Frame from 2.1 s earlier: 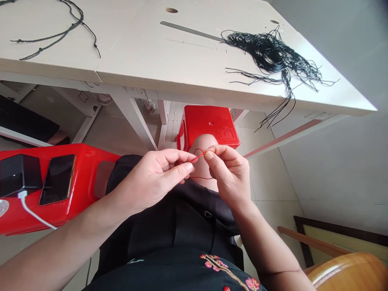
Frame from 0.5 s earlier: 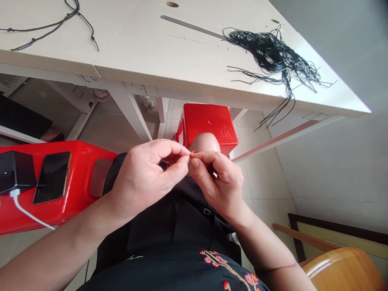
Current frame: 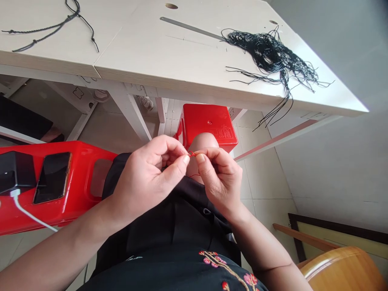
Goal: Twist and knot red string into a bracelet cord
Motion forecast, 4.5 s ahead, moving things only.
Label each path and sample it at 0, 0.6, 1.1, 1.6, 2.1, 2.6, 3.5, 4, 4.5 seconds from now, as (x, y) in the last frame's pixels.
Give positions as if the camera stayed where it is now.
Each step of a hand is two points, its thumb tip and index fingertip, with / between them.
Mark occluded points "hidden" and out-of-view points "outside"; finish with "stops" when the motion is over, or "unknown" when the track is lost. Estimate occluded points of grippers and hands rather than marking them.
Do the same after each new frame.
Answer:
red twisted string: (191, 154) (192, 155) (192, 155) (190, 156) (192, 160) (191, 162) (189, 159) (189, 161) (190, 164)
left hand: (187, 159)/(187, 159) (191, 159)/(189, 163) (187, 159)/(187, 166) (185, 160)/(185, 166) (188, 164)/(188, 165) (186, 166)/(188, 169) (184, 163)/(186, 166) (181, 163)/(183, 173) (181, 166)/(184, 176)
right hand: (198, 158)/(194, 162) (197, 160)/(193, 166) (196, 162)/(193, 165) (196, 159)/(193, 165) (195, 162)/(192, 167) (195, 163)/(192, 170) (193, 163)/(190, 168) (191, 166)/(186, 169) (196, 163)/(193, 174)

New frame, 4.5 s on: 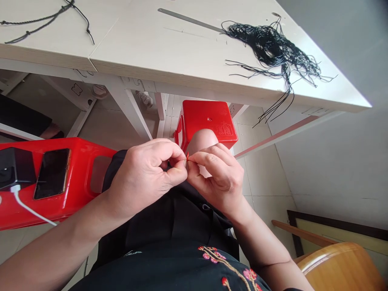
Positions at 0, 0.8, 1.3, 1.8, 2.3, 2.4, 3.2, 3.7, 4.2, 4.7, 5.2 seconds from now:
left hand: (179, 161)/(181, 171) (181, 164)/(184, 172) (182, 161)/(183, 168) (184, 163)/(186, 170) (186, 161)/(188, 166) (185, 161)/(186, 166) (188, 162)/(189, 166) (185, 161)/(186, 166) (183, 160)/(185, 166) (182, 157)/(185, 166) (187, 164)/(197, 145)
right hand: (194, 158)/(190, 169) (189, 161)/(192, 174) (195, 160)/(201, 166) (187, 165)/(199, 182) (195, 161)/(209, 168) (194, 160)/(204, 168) (195, 164)/(212, 172) (190, 164)/(206, 172) (196, 157)/(191, 153) (192, 159)/(192, 163) (197, 154)/(195, 154)

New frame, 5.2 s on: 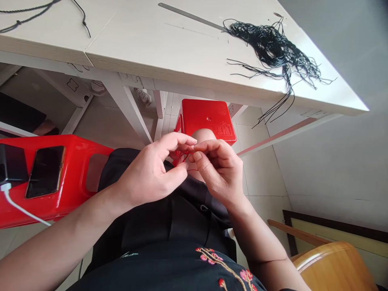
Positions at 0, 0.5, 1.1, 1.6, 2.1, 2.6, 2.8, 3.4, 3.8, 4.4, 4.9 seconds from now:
red twisted string: (189, 154) (190, 157) (191, 158) (193, 160) (195, 152) (194, 151) (193, 151) (195, 162) (193, 155) (186, 155) (187, 19)
left hand: (186, 165)/(197, 145) (185, 160)/(190, 141) (186, 159)/(192, 150) (184, 162)/(189, 170) (194, 155)/(190, 152) (191, 155)/(189, 141) (192, 153)/(191, 144) (191, 166)/(198, 161) (181, 164)/(190, 159) (169, 159)/(181, 149) (165, 25)/(158, 31)
right hand: (196, 155)/(195, 155) (194, 154)/(194, 154) (195, 156)/(197, 161) (193, 159)/(194, 164) (195, 158)/(199, 149) (190, 162)/(197, 146) (191, 161)/(192, 154) (198, 158)/(203, 168) (206, 145)/(202, 154) (201, 154)/(204, 161) (209, 25)/(215, 32)

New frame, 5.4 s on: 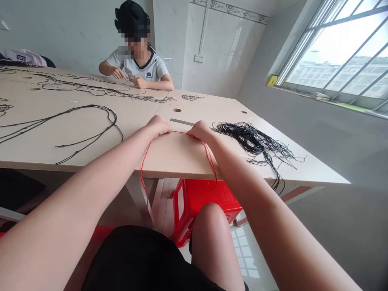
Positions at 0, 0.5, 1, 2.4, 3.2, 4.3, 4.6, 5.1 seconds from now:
red twisted string: (180, 132) (179, 133) (187, 191) (213, 285) (186, 252) outside outside outside
right hand: (190, 128)/(196, 130) (189, 134)/(191, 131) (187, 188)/(191, 193) (219, 288)/outside unknown

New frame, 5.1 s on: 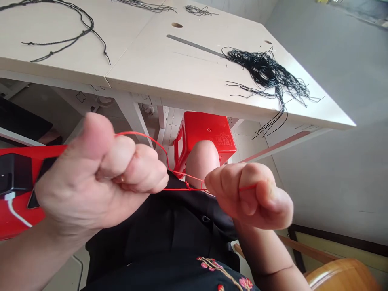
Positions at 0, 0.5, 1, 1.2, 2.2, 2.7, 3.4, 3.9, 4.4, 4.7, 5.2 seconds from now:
red twisted string: (185, 182) (188, 189) (202, 168) (200, 168) (183, 167) (178, 167) (178, 169) (179, 168) (184, 171) stops
left hand: (116, 100)/(101, 186) (155, 137)/(135, 171) (199, 149)/(206, 152) (194, 185)/(197, 185) (169, 173)/(175, 168) (161, 166)/(166, 161) (162, 169)/(167, 160) (166, 168)/(169, 158) (174, 170)/(182, 165) (185, 169)/(187, 172) (181, 171)/(179, 178)
right hand: (257, 189)/(255, 213) (225, 186)/(237, 212) (208, 148)/(202, 160) (218, 140)/(212, 148) (198, 170)/(198, 174) (195, 172)/(195, 173) (195, 168)/(197, 174) (195, 166)/(196, 173) (191, 167)/(192, 176) (186, 168)/(188, 177) (186, 172)/(187, 180)

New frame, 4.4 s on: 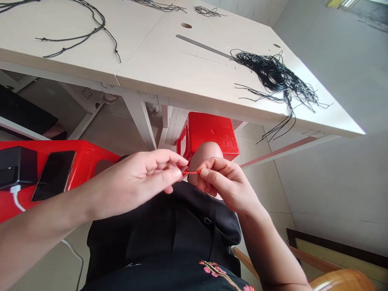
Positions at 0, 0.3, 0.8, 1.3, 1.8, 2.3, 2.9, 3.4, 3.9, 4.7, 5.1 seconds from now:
red twisted string: (192, 172) (192, 170) (190, 172) (190, 174) (191, 171) (187, 172) (196, 169) (188, 169) (203, 183) (200, 181) (197, 178)
left hand: (183, 170)/(189, 166) (193, 170)/(194, 173) (188, 172)/(185, 179) (189, 174)/(184, 181) (186, 169)/(189, 177) (189, 167)/(194, 178) (183, 169)/(180, 175) (184, 170)/(179, 173) (204, 185)/(203, 188) (198, 180)/(196, 187) (193, 179)/(191, 185)
right hand: (199, 168)/(199, 177) (194, 169)/(195, 178) (194, 173)/(194, 181) (196, 174)/(199, 184) (197, 172)/(199, 175) (196, 170)/(198, 176) (226, 175)/(228, 180) (262, 180)/(262, 183) (204, 186)/(203, 185) (200, 185)/(201, 188) (197, 183)/(203, 186)

